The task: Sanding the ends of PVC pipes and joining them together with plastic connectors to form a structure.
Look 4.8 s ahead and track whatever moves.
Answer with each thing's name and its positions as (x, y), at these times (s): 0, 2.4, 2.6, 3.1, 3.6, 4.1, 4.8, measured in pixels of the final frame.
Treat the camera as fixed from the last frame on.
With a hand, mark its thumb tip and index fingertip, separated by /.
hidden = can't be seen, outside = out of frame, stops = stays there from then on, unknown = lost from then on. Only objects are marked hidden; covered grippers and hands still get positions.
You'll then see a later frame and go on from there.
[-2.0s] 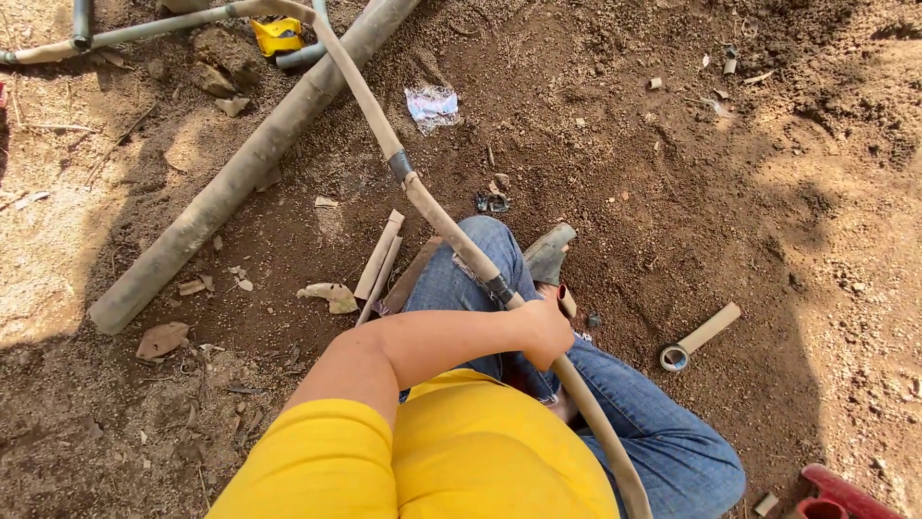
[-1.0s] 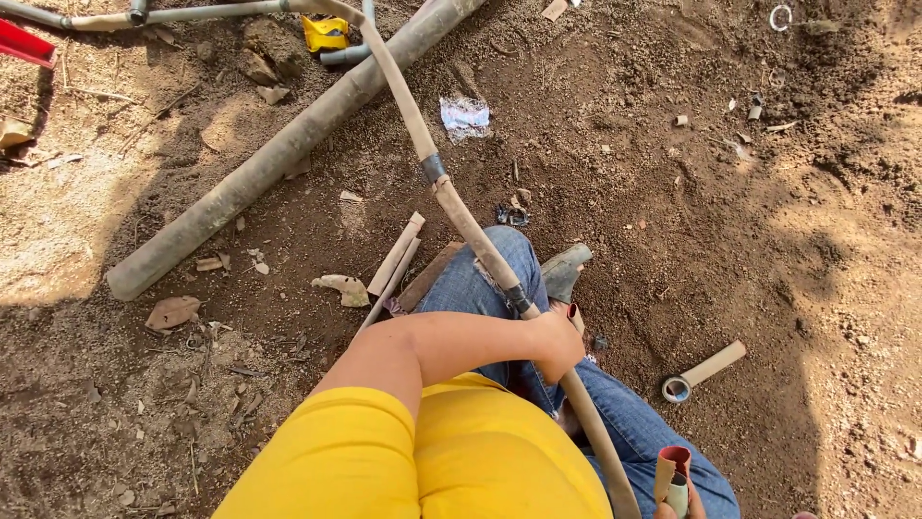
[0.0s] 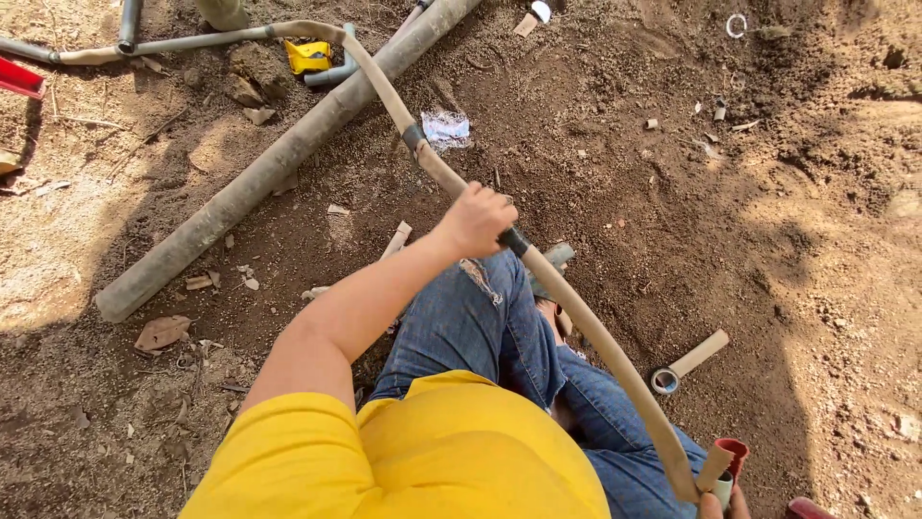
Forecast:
long hose-and-pipe chain with dark gray pipe end: (439, 170) (458, 279) (481, 300) (567, 384) (653, 321) (624, 157) (538, 183)
left hand: (498, 238)/(503, 216) (376, 265)/(373, 255) (398, 305)/(382, 292) (350, 442)/(355, 430) (395, 403)/(392, 389) (898, 304)/(899, 229) (410, 238)/(395, 221)

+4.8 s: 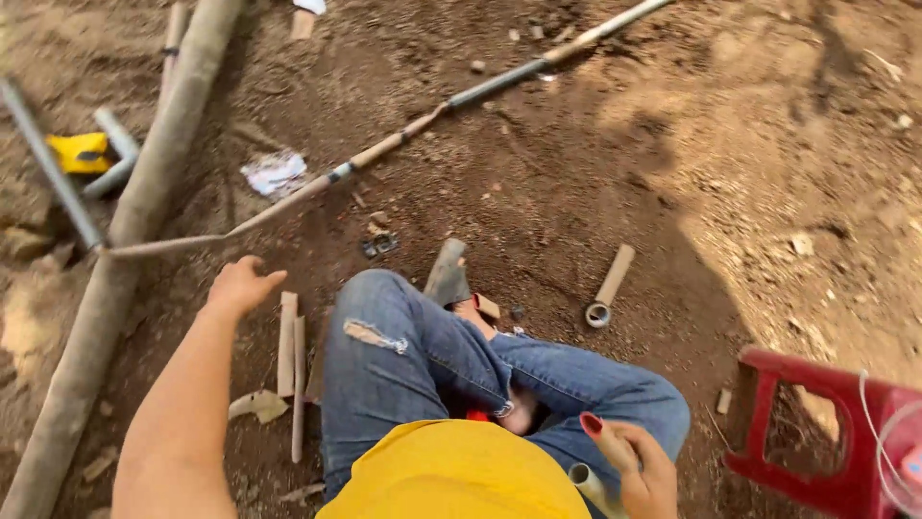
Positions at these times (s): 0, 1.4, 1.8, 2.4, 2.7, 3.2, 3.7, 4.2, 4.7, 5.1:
long hose-and-pipe chain with dark gray pipe end: (375, 151) (351, 160) (409, 165) (524, 173) (501, 311) (430, 361) (285, 333) (324, 334) (314, 335) (324, 340)
pale PVC pipe with tan hose attached: (594, 487) (594, 487) (594, 487) (594, 487) (594, 487) (594, 487) (594, 487) (559, 449) (554, 391) (552, 388)
short tan hose piece with red lining: (609, 443) (590, 405) (549, 337) (698, 309) (903, 415) (507, 432) (658, 397) (591, 431) (577, 371) (571, 371)
left hand: (281, 274)/(258, 266) (350, 172)/(349, 191) unknown
right hand: (624, 449)/(602, 437) (613, 420)/(613, 442) (542, 342)/(533, 339) (656, 271)/(621, 245) (823, 362)/(825, 364) (493, 412)/(489, 411) (630, 401)/(623, 405) (596, 443)/(590, 440) (573, 379)/(574, 385) (571, 382)/(574, 388)

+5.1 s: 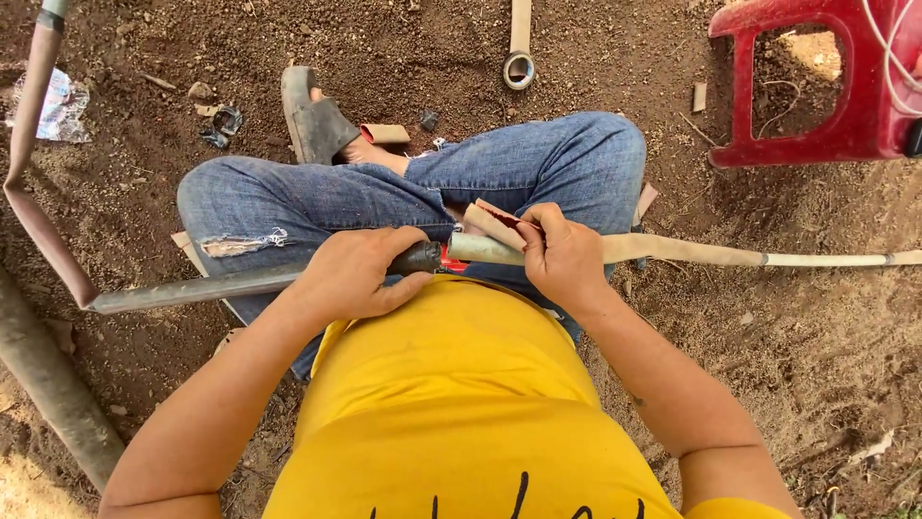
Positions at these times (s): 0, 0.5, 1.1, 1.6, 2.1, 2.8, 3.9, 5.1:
long hose-and-pipe chain with dark gray pipe end: (230, 285) (331, 289) (274, 309) (261, 295) (250, 310) (247, 284) (257, 293) (261, 298)
pale PVC pipe with tan hose attached: (487, 249) (505, 257) (560, 283) stops
short tan hose piece with red lining: (496, 225) (503, 233) (612, 185) (599, 242) stops
left hand: (423, 276)/(423, 244) (426, 252)/(444, 258) (453, 249)/(442, 211) (432, 234)/(410, 195) (428, 264)/(429, 237) (451, 295)/(455, 273) (448, 306)/(455, 279) (439, 283)/(450, 261)
right hand: (523, 223)/(528, 228) (540, 220)/(538, 213) (651, 195)/(636, 184) (663, 221)/(642, 206) (431, 267)/(431, 248) (466, 270)/(459, 253) (502, 199)/(501, 218) (483, 243)/(482, 256)

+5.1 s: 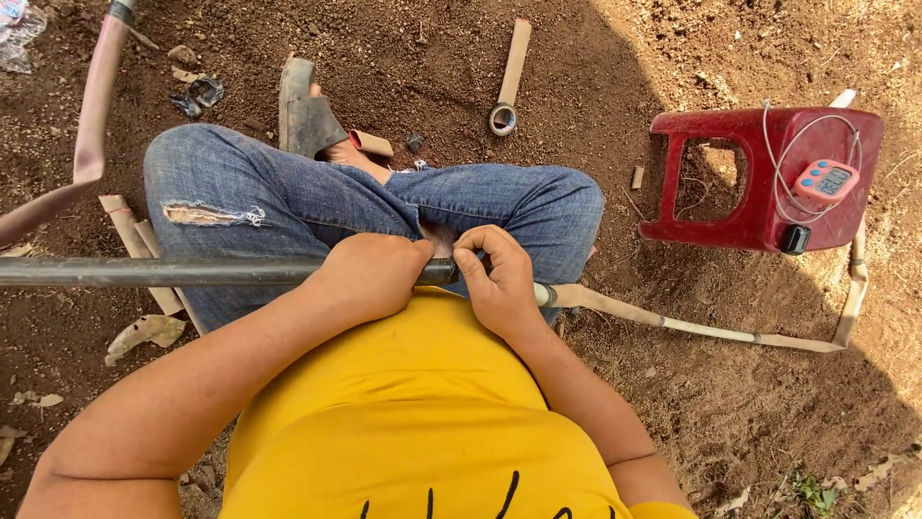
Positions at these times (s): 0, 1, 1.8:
long hose-and-pipe chain with dark gray pipe end: (202, 271) (165, 243) (200, 261)
left hand: (403, 282)/(414, 262) (355, 205)/(358, 188) (387, 254)/(391, 226)
right hand: (462, 245)/(457, 258) (436, 281)/(440, 296) (529, 133)/(530, 140)

